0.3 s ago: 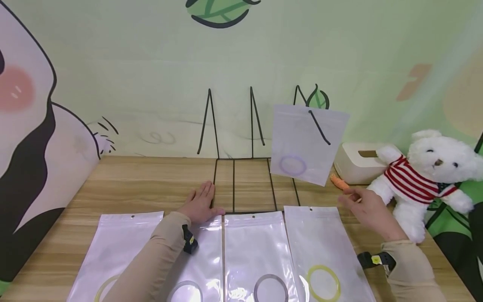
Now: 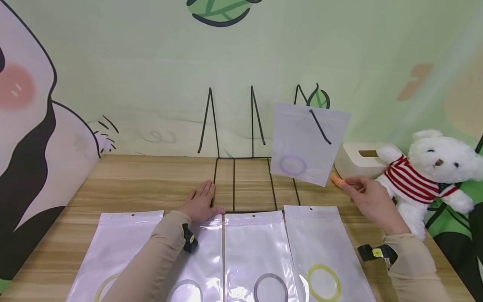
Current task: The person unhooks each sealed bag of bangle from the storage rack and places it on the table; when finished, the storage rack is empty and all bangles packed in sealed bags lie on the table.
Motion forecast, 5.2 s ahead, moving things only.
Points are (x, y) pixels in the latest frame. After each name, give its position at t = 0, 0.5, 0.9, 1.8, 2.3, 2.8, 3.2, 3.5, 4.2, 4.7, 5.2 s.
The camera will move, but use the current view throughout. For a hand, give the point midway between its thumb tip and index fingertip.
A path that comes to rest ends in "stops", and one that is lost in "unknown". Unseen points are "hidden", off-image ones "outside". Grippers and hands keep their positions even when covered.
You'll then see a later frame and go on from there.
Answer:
sealed bag with purple bangle: (307, 144) (307, 144) (307, 144) (307, 144) (307, 144) (308, 144) (309, 145) (309, 145) (312, 148) (313, 150) (316, 154)
right hand: (333, 180) (340, 162) (340, 149) (333, 140) (329, 135) (327, 132) (330, 129) (330, 128) (333, 129) stops

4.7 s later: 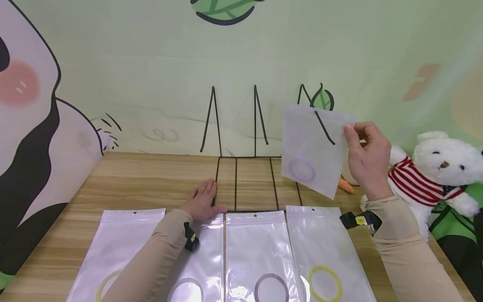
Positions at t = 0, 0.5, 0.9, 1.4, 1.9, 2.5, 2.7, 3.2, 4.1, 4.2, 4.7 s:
sealed bag with purple bangle: (316, 150) (319, 155) (321, 157) (321, 160) (323, 161) (325, 163) (325, 164) (327, 167) (331, 171) stops
right hand: (337, 130) (338, 132) (342, 134) (342, 136) (344, 138) (347, 140) (348, 141) (350, 143) (355, 147) stops

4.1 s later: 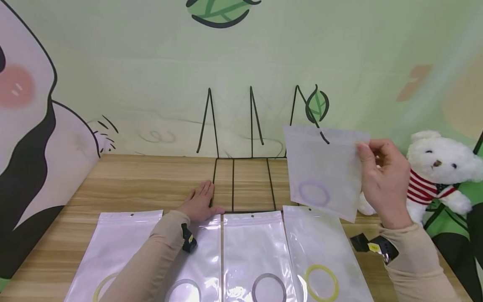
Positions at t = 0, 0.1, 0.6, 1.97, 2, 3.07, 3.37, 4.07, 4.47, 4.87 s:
sealed bag with purple bangle: (326, 171) (326, 172) (328, 174) (354, 190) (356, 191) (385, 234) (389, 240) (393, 256) (395, 265) (395, 268)
right hand: (349, 147) (349, 148) (351, 150) (384, 165) (386, 165) (391, 183) (392, 189) (394, 204) (397, 214) (404, 217)

